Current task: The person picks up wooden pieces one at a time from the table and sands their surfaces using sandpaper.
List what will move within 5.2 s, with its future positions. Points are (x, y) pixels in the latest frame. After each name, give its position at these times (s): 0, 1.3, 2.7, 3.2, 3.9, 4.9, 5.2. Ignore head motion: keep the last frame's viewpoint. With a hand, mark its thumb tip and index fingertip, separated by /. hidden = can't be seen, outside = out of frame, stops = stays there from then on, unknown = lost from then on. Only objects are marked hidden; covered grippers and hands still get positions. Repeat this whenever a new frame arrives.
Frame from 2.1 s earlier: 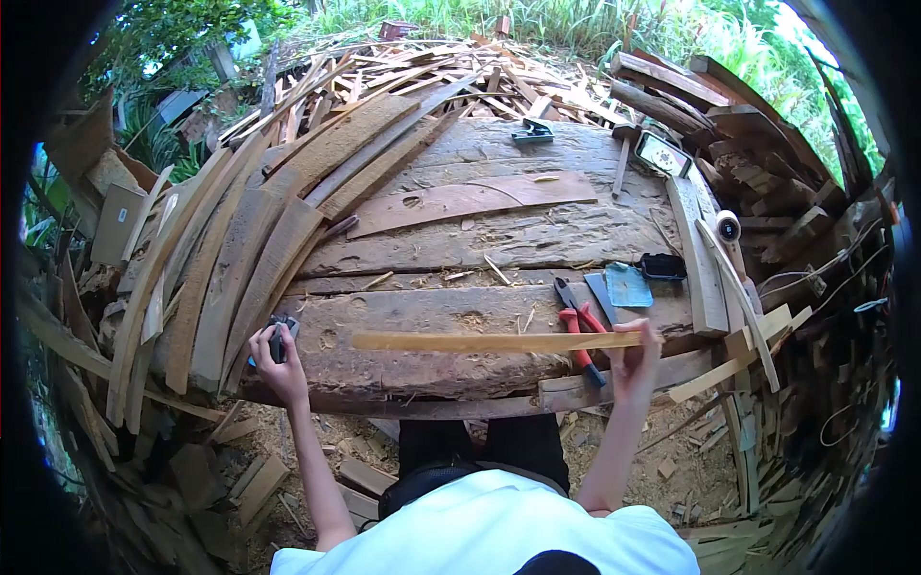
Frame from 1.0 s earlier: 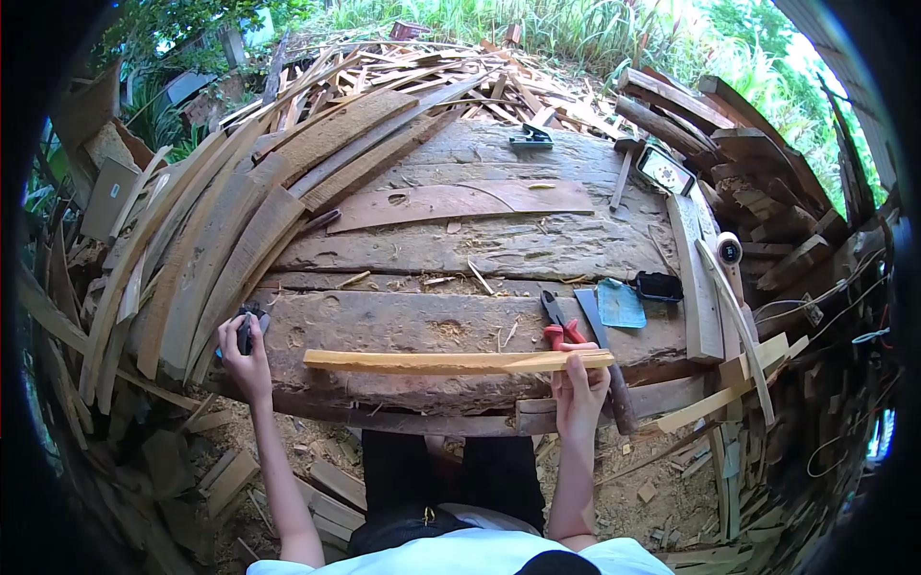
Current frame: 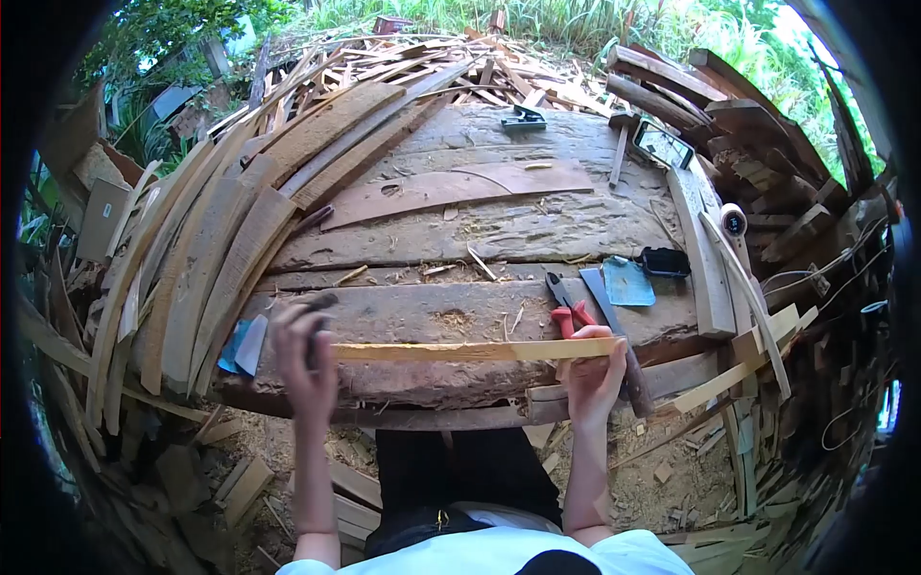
dark sandpaper holder: (312, 322) (535, 340) (287, 345) (448, 299) (483, 327) (577, 351) (543, 347)
left hand: (327, 330)/(321, 319) (578, 360)/(571, 335) (279, 328)/(286, 337) (455, 319)/(459, 307) (518, 340)/(515, 318) (632, 370)/(621, 350) (559, 367)/(551, 347)
right hand: (621, 340)/(574, 339) (653, 347)/(619, 330) (648, 343)/(615, 337) (631, 341)/(598, 336) (644, 346)/(603, 329) (590, 357)/(618, 341) (639, 343)/(614, 367)

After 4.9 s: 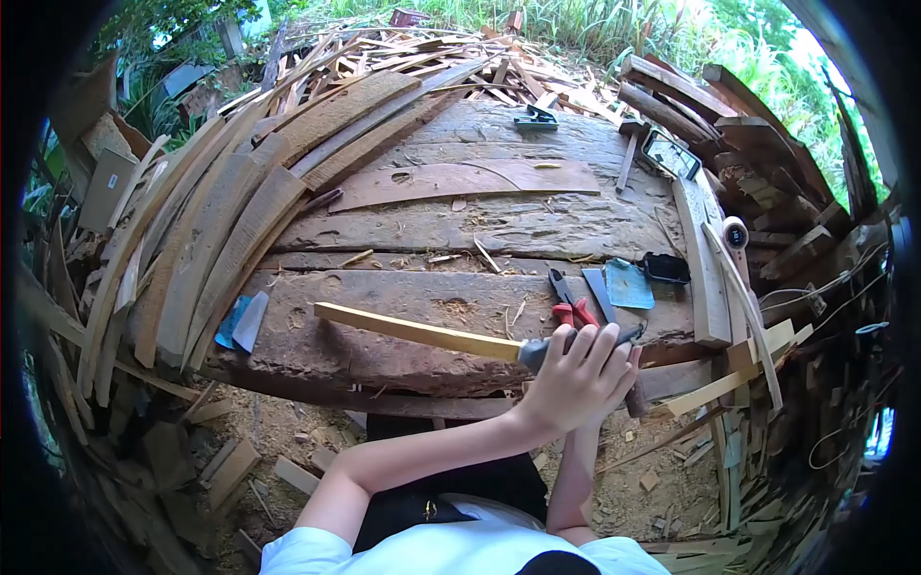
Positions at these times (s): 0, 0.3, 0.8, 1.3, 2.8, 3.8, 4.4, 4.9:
yellow-brown wooden strip: (475, 342) (468, 341) (461, 326) (466, 325) (486, 361) (503, 362) (225, 259) (207, 247)
dark sandpaper holder: (578, 345) (545, 339) (511, 317) (438, 307) (388, 348) (355, 343) (177, 334) (167, 340)
left hand: (631, 366)/(621, 347) (559, 360)/(553, 339) (537, 332)/(531, 321) (457, 308)/(448, 315) (414, 313)/(406, 342) (388, 378)/(359, 342) (199, 323)/(180, 325) (190, 315)/(171, 326)
right hand: (588, 355)/(616, 341) (639, 342)/(612, 364) (625, 345)/(603, 331) (614, 343)/(596, 348) (581, 362)/(561, 352) (611, 348)/(585, 345) (611, 340)/(573, 321) (607, 337)/(568, 326)

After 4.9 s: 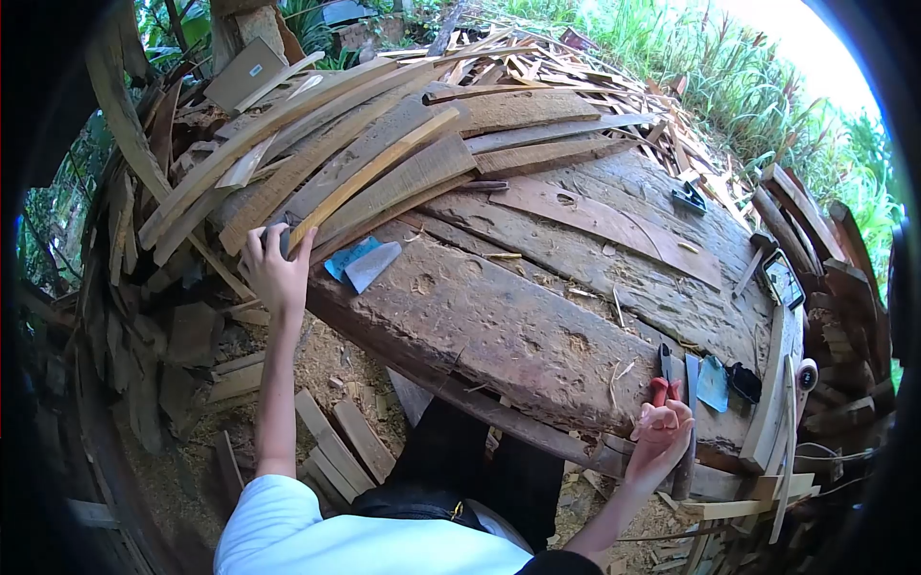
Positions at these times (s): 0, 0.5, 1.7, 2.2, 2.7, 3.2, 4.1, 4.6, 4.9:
yellow-brown wooden strip: (363, 175) (385, 166) (452, 234) (411, 224) (406, 231) (409, 230) (416, 237) stops
pale wooden strip: (790, 448) (790, 448) (795, 443) (789, 449) (801, 434) (584, 406) (556, 379) stops
dark sandpaper holder: (276, 241) (293, 229) (388, 257) (358, 250) (369, 253) (372, 252) (669, 402) (557, 354) (653, 403)
left hand: (314, 230)/(287, 231) (314, 232)/(305, 229) (418, 265)/(398, 250) (374, 246)/(358, 237) (387, 250)/(379, 241) (388, 252)/(382, 246) (674, 431)/(685, 405) (572, 364)/(563, 362) (653, 424)/(663, 404)
right hand: (696, 422)/(670, 401) (693, 420)/(667, 403) (775, 506)/(787, 501) (768, 521)/(787, 512) (784, 526)/(785, 519) (708, 440)/(696, 446) (698, 422)/(683, 408) stops

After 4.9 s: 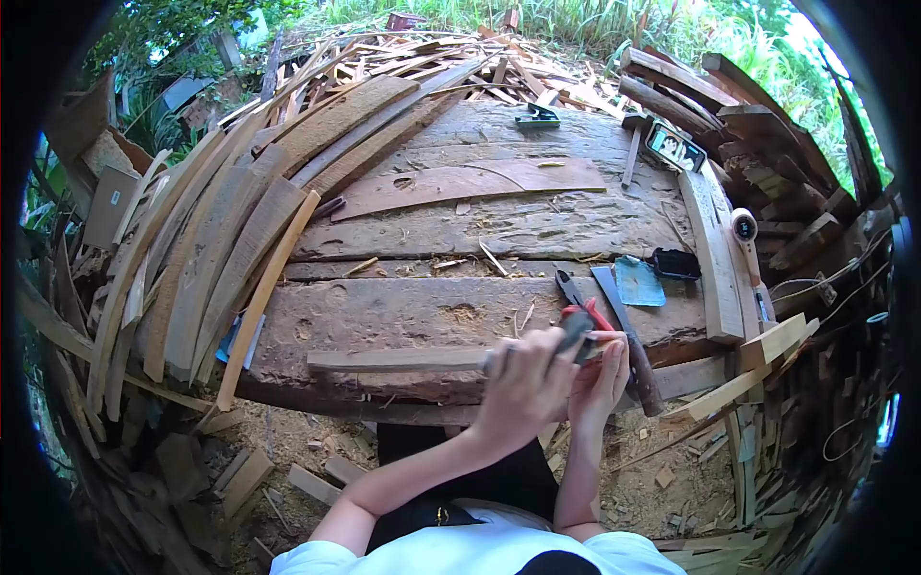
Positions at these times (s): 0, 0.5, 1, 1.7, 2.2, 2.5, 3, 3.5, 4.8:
pale wooden strip: (466, 358) (474, 353) (470, 351) (470, 348) (478, 348) (474, 347) (477, 347) (481, 349) (477, 332)
dark sandpaper holder: (554, 342) (454, 337) (529, 345) (498, 345) (454, 334) (511, 340) (377, 330) (363, 325) (409, 317)
left hand: (566, 363)/(566, 338) (468, 351)/(463, 334) (535, 370)/(548, 336) (513, 370)/(524, 339) (475, 353)/(470, 332) (530, 364)/(530, 338) (389, 335)/(388, 333) (370, 341)/(367, 324) (415, 329)/(411, 311)
right hand: (623, 339)/(595, 329) (624, 342)/(588, 336) (646, 343)/(620, 325) (623, 336)/(595, 338) (628, 337)/(601, 338) (633, 334)/(604, 337) (629, 337)/(599, 339) (644, 337)/(616, 340) (615, 341)/(596, 340)

